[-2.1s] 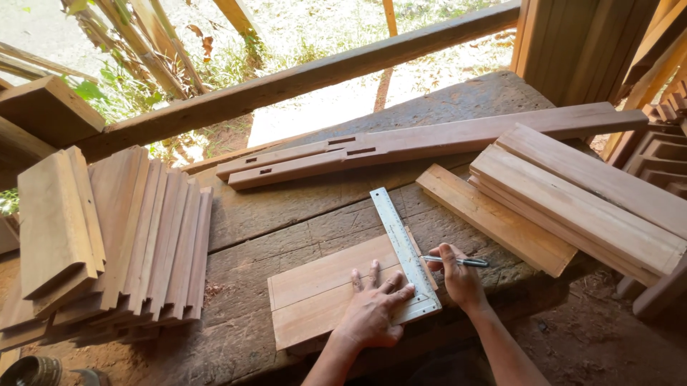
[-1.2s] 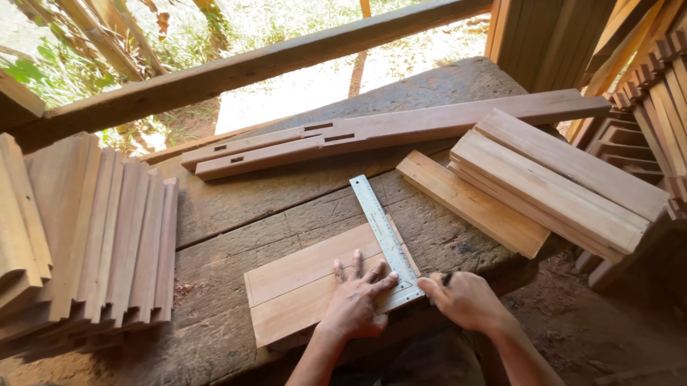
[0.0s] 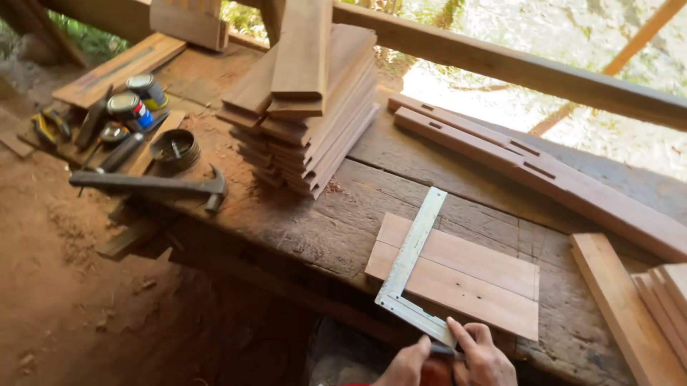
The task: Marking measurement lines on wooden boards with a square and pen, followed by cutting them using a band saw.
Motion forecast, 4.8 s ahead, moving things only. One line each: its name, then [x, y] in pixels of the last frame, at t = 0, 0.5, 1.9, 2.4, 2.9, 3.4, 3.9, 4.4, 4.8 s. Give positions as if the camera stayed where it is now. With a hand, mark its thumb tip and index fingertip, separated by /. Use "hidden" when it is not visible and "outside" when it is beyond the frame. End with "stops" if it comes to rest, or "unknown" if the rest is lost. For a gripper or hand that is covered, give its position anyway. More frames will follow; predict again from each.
metal try square: [406, 261] [403, 247] [391, 239] [389, 238] [386, 245] [377, 249] [384, 231] [393, 230] [386, 249]
pen with black cap: [442, 351] [453, 344] [449, 321] [481, 310] [401, 223] [381, 219] [368, 240] [367, 245] [512, 277]
left hand: [424, 343]/[443, 345] [422, 336]/[436, 267] [420, 310]/[431, 259] [421, 311]/[432, 260] [419, 312]/[421, 274] [411, 310]/[412, 294] [417, 311]/[414, 300] [424, 307]/[419, 292] [425, 320]/[429, 294]
right hand: [464, 363]/[453, 321] [453, 336]/[457, 309] [452, 324]/[453, 302] [472, 303]/[468, 290] [399, 234]/[396, 226] [383, 237]/[383, 230] [377, 252]/[380, 251] [377, 265]/[374, 261] [485, 286]/[487, 280]

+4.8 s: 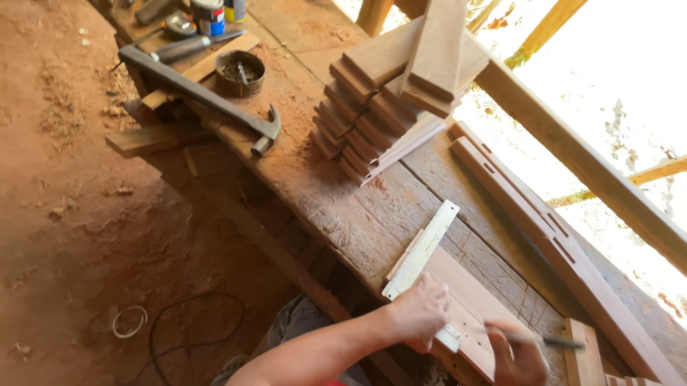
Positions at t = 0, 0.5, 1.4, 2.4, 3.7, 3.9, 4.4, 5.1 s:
metal try square: [415, 258] [381, 211] [372, 186] stops
pen with black cap: [534, 339] outside [441, 376] [343, 193] [323, 177] stops
pale two-board wooden panel: [464, 309] [464, 309] [464, 309] [464, 309] [472, 301] [468, 302] [467, 303] [495, 322]
narrow orange-brown wooden plank: [584, 359] [584, 359] [584, 359] [584, 359] [584, 359] outside outside outside
left hand: [424, 340]/[435, 317] [416, 300]/[395, 271] [415, 331]/[422, 316] [373, 227]/[378, 209] [457, 350]/[470, 277] [452, 350]/[469, 278] [437, 340]/[471, 284] [468, 370]/[517, 312]
right hand: [492, 333]/[495, 328] outside outside outside outside outside outside outside

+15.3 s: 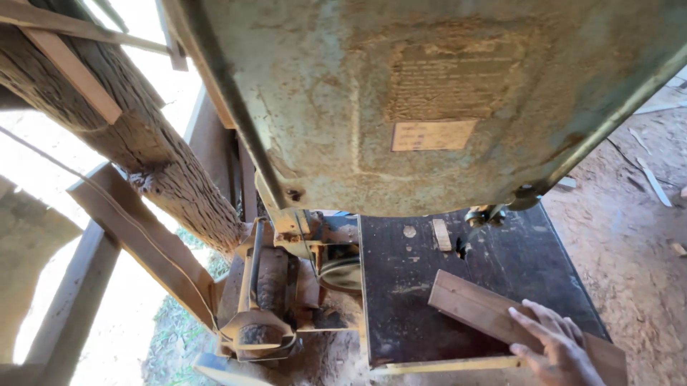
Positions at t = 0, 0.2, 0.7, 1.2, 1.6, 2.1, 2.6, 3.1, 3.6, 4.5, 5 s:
narrow orange-brown wooden plank: [521, 327] [532, 306] [542, 299] [536, 279] [536, 275] [540, 275] [542, 270] [540, 266] [540, 263] [540, 256] [540, 251]
right hand: [515, 351]/[512, 313] [525, 329]/[523, 289] [528, 322]/[535, 272] [526, 300]/[527, 253] [527, 296]/[530, 250] [531, 297]/[533, 253] [532, 291]/[534, 246] [531, 289]/[532, 243] [532, 284]/[532, 239] [529, 279]/[536, 233] [527, 273]/[534, 228]

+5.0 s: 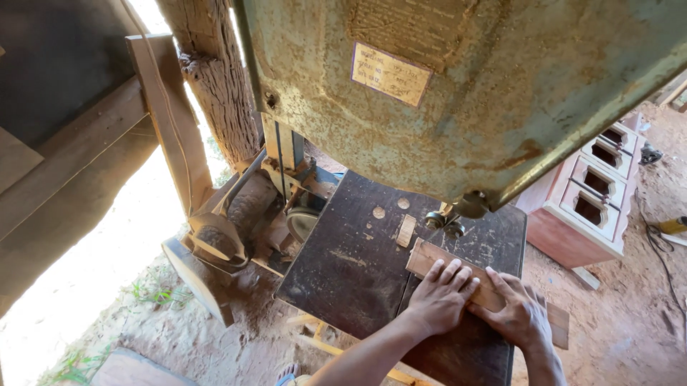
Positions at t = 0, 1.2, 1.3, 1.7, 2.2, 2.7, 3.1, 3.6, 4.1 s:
narrow orange-brown wooden plank: [486, 292] [489, 286] [490, 285] [490, 281] [492, 281] [492, 275] [493, 274] [495, 279] [496, 285]
left hand: [464, 300]/[474, 276] [467, 296]/[477, 269] [468, 295]/[478, 269] [469, 291]/[477, 266] [471, 292]/[479, 267] [471, 286]/[479, 261] [471, 284]/[480, 260] [473, 287]/[483, 263] [473, 290]/[487, 267]
right hand: [467, 308]/[489, 270] [470, 303]/[492, 264] [471, 302]/[493, 263] [473, 298]/[493, 258] [474, 299]/[496, 258] [473, 293]/[497, 254] [475, 292]/[498, 254] [477, 294]/[501, 258] [476, 299]/[507, 265]

